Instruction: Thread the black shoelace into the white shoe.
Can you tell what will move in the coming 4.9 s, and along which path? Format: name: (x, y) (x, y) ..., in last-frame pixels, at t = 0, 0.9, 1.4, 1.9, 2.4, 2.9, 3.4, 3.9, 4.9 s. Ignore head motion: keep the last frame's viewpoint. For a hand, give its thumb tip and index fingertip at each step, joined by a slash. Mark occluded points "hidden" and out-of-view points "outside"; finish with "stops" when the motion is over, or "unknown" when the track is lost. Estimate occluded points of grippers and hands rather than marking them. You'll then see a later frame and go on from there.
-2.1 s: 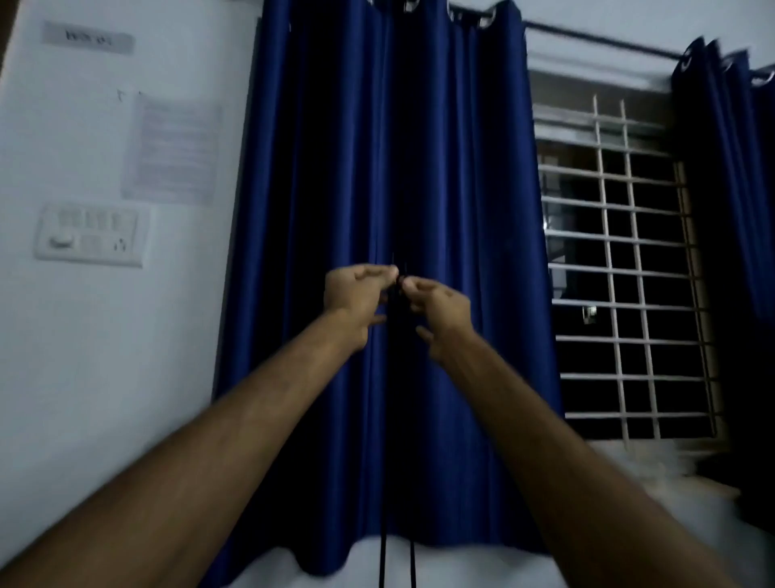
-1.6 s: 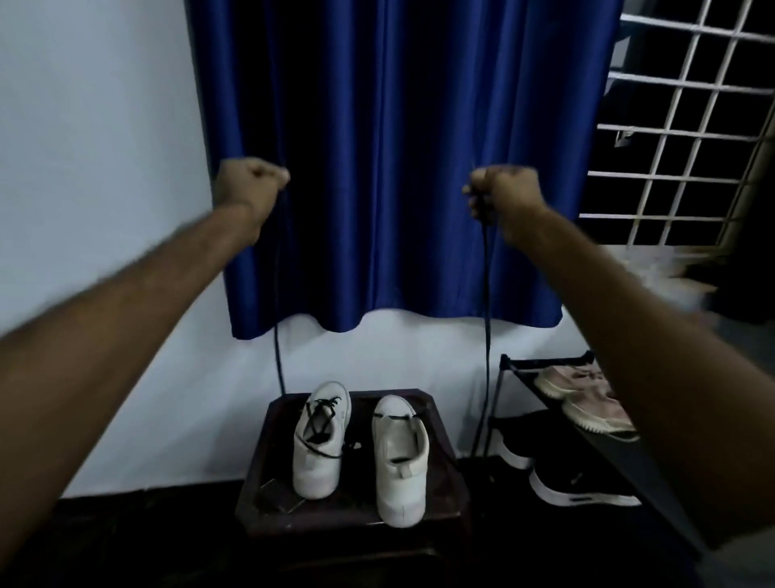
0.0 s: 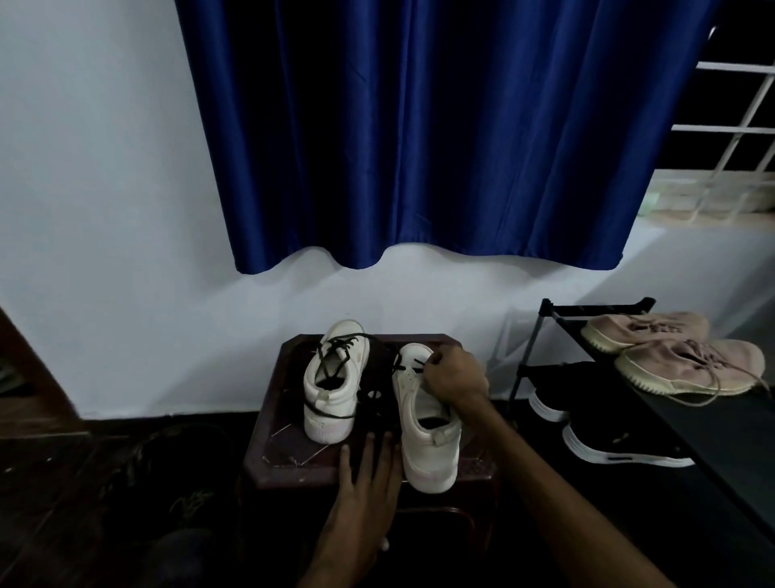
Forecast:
black shoelace: (409, 367) (440, 426) (459, 426) (434, 427) (431, 429) (445, 435) (423, 442) (422, 436) (405, 415)
white shoe: (427, 422) (427, 422) (427, 422) (460, 483) (460, 485) (469, 488) stops
left hand: (394, 538)/(379, 444) outside (477, 427)/(438, 433) (430, 429)/(432, 446) (429, 432)/(429, 451) (425, 439)/(423, 436) (418, 447)/(415, 452) (402, 428)/(396, 441) (362, 382)/(387, 387)
right hand: (434, 362)/(430, 364) (456, 415)/(452, 419) (472, 405)/(472, 409) (438, 428)/(437, 432) (435, 428)/(436, 435) (431, 407)/(450, 451) (444, 451)/(432, 441) (443, 456)/(436, 442) (445, 452)/(438, 434)

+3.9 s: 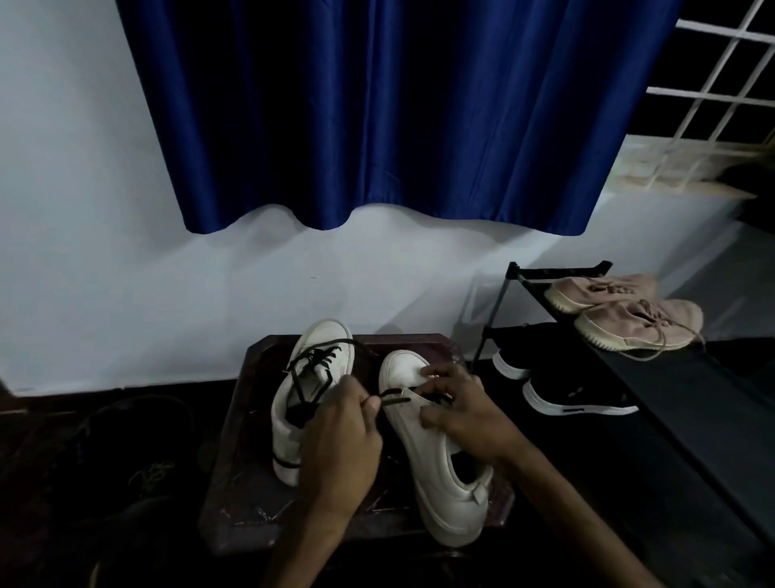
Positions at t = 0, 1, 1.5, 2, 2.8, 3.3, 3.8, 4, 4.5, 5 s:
black shoelace: (394, 400) (378, 380) (390, 399) (404, 420) (407, 419) (397, 380) (345, 356) (306, 334) (411, 322) (435, 366)
left hand: (373, 393)/(366, 407) (331, 347)/(358, 353) unknown
right hand: (414, 419)/(407, 405) (415, 415)/(409, 397) (413, 417)/(410, 396) (408, 424)/(408, 404) (407, 400)/(399, 375) (365, 323)/(377, 357) (377, 356)/(420, 360) (376, 347)/(409, 370) (434, 395)/(435, 382) (451, 305)/(442, 297)

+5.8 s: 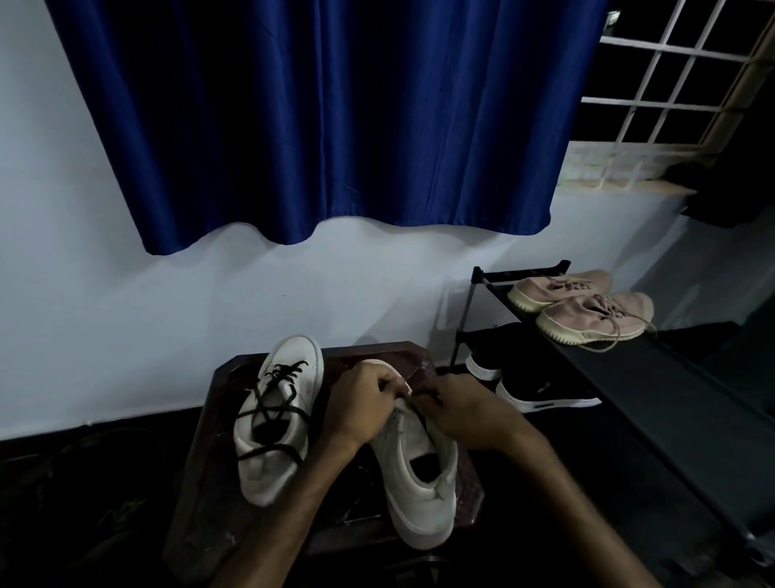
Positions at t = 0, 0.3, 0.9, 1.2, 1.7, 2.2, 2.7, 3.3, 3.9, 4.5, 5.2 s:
black shoelace: (408, 398) (281, 449) (285, 450) (284, 449) (417, 392) (417, 399) (420, 408) (422, 408) (411, 397) (411, 400) (398, 397)
white shoe: (413, 455) (415, 457) (414, 456) (410, 457) (382, 448) (392, 451) (386, 450) (387, 453) (384, 451) (390, 455) (383, 459)
left hand: (403, 382)/(407, 392) (402, 390)/(397, 397) (403, 398)/(398, 404) (406, 389)/(407, 389) (417, 378)/(408, 401) (409, 399)/(414, 405) (404, 406)/(408, 406) (410, 407)/(412, 402) (409, 408)/(413, 400) (423, 414)/(420, 411) (428, 429)/(395, 392)
right hand: (413, 396)/(417, 407) (415, 389)/(421, 398) (420, 395)/(423, 413) (418, 392)/(419, 410) (411, 394)/(419, 404) (429, 394)/(435, 409) (466, 445)/(470, 456) (468, 433)/(474, 433) (415, 406)/(425, 409) (413, 409)/(424, 411) (409, 416)/(411, 417)

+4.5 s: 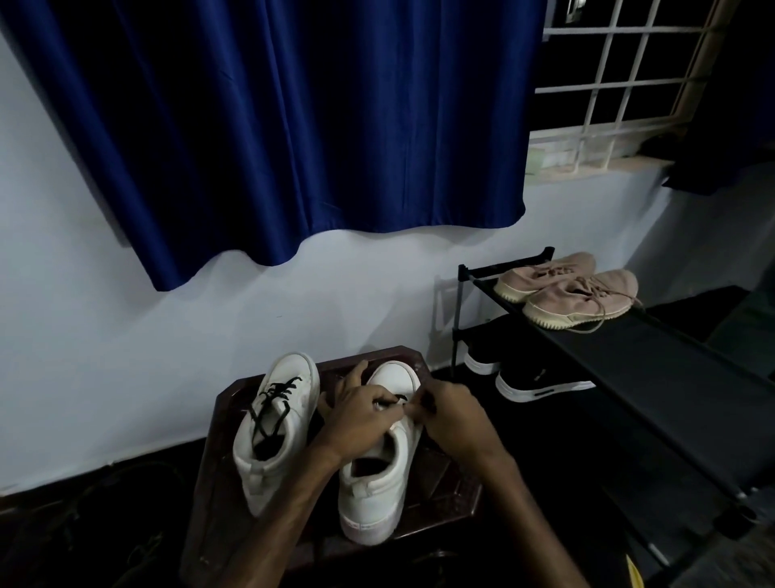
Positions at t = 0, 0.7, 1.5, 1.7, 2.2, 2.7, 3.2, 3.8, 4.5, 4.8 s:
black shoelace: (400, 400) (387, 399) (366, 399) (375, 400) (369, 393) (413, 320) (418, 298) (386, 293) (360, 383) (427, 349)
white shoe: (378, 455) (371, 459) (371, 455) (370, 458) (376, 447) (378, 436) stops
left hand: (408, 412)/(408, 410) (412, 426)/(383, 394) (398, 417)/(346, 381) (395, 419)/(347, 387) (352, 404)/(349, 407) (327, 350)/(337, 368) (342, 290)/(339, 279) (332, 314)/(356, 315) (356, 314)/(347, 314) (389, 383)/(353, 383)
right hand: (402, 409)/(413, 409) (400, 416)/(401, 417) (385, 409)/(392, 414) (428, 420)/(437, 430) (396, 406)/(409, 415) (435, 260)/(421, 260) (414, 184)/(409, 149) (443, 260)/(428, 236) (361, 330)/(359, 347) (401, 304)/(393, 312)

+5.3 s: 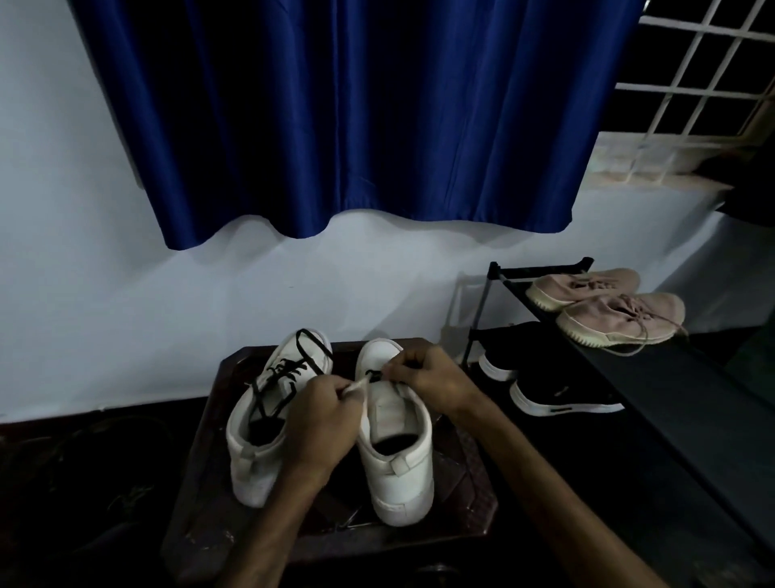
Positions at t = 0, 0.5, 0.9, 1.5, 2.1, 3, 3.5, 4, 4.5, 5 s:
black shoelace: (374, 376) (373, 377) (377, 375) (388, 383) (381, 391) (389, 405) (324, 388) (394, 383) (328, 376) (332, 386)
white shoe: (395, 433) (397, 435) (401, 436) (415, 432) (416, 439) (414, 438) (411, 440) (413, 441) (410, 437) (412, 434)
left hand: (364, 386)/(354, 412) (368, 390)/(368, 400) (354, 366)/(381, 389) (370, 400)/(372, 404) (376, 396)/(369, 404) (379, 400)/(370, 423) (213, 344)/(229, 361) (397, 388)/(376, 371) (241, 333)/(244, 359) (252, 334)/(245, 374)
right hand: (381, 369)/(384, 381) (379, 378)/(379, 384) (376, 383)/(378, 385) (409, 401)/(403, 393) (410, 406)/(403, 397) (403, 409)/(402, 378) (396, 406)/(416, 385) (411, 392)/(415, 390) (400, 401)/(404, 397) (398, 402)/(429, 377)

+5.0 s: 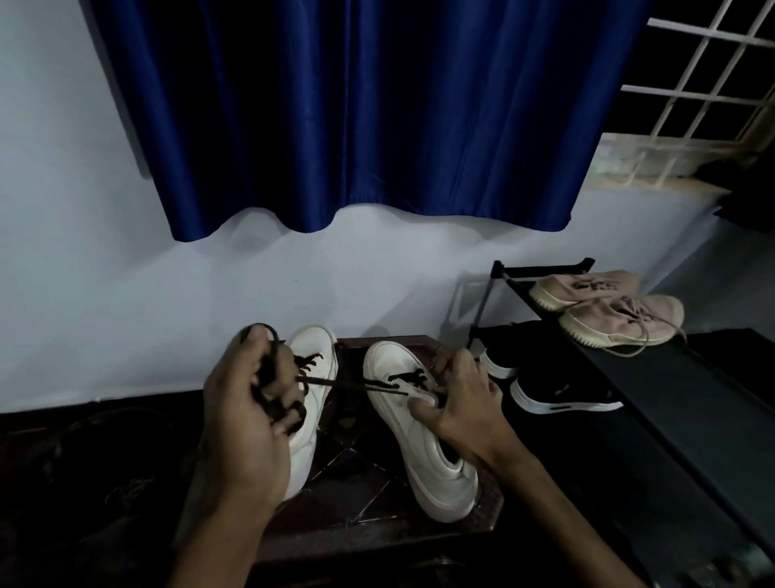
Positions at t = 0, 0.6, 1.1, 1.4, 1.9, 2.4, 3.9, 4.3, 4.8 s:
black shoelace: (351, 386) (386, 411) (393, 274) (381, 282) (320, 265) (413, 376) (427, 374) (429, 376) (432, 380)
white shoe: (424, 433) (426, 438) (426, 438) (426, 438) (426, 438) (434, 443) (435, 443) (436, 445) (430, 445)
left hand: (271, 332)/(266, 373) (390, 465)/(375, 478) (390, 432)/(362, 426) (324, 228)/(382, 263) (233, 103)/(258, 111) (422, 336)/(427, 357) (425, 377)/(422, 377) (429, 379)/(420, 381) (434, 382)/(424, 382)
right hand: (408, 400)/(439, 376) (369, 385)/(379, 370) (382, 164)/(374, 183) (354, 175)/(339, 203) (350, 300)/(345, 329) (434, 377)/(440, 387) (450, 369)/(451, 391) (447, 373)/(459, 398) (445, 376)/(451, 397)

